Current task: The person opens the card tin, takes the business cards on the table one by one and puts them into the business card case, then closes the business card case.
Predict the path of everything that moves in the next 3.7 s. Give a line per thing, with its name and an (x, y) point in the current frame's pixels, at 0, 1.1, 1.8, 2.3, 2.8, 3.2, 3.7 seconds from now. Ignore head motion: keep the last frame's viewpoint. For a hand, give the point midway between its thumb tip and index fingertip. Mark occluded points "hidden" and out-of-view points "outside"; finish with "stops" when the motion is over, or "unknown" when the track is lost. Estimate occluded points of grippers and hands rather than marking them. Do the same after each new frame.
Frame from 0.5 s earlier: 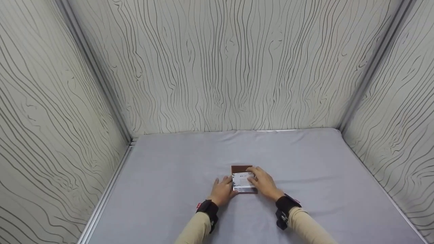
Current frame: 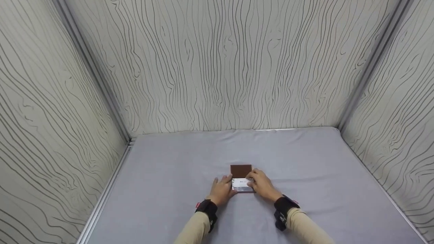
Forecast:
right hand: (252, 186) (253, 188) (253, 179) (252, 175) (252, 174) (253, 180) (253, 187)

